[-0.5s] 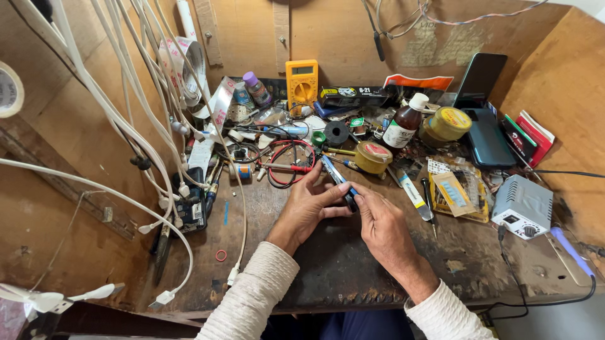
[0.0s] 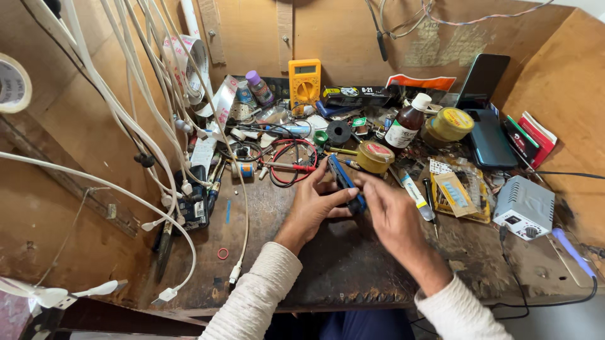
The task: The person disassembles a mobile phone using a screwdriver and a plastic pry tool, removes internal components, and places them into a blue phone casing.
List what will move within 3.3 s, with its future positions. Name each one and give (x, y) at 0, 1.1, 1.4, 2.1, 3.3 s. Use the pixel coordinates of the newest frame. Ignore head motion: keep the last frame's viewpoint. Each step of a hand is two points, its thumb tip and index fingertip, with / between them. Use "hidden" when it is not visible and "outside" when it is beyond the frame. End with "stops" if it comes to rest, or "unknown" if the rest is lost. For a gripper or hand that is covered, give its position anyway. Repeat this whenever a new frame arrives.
small keypad phone body: (344, 185) (344, 189) (343, 188) (340, 185) (333, 193)
blue phone casing: (348, 183) (353, 193) (359, 189) (351, 178) (408, 170)
left hand: (352, 193)/(333, 156) (355, 194)/(340, 158) (351, 196)/(337, 159) (347, 194)/(330, 155) (295, 168)/(332, 172)
right hand: (364, 188)/(360, 175) (345, 167)/(337, 157) (348, 158)/(345, 154) (350, 162)/(351, 156) (402, 183)/(403, 175)

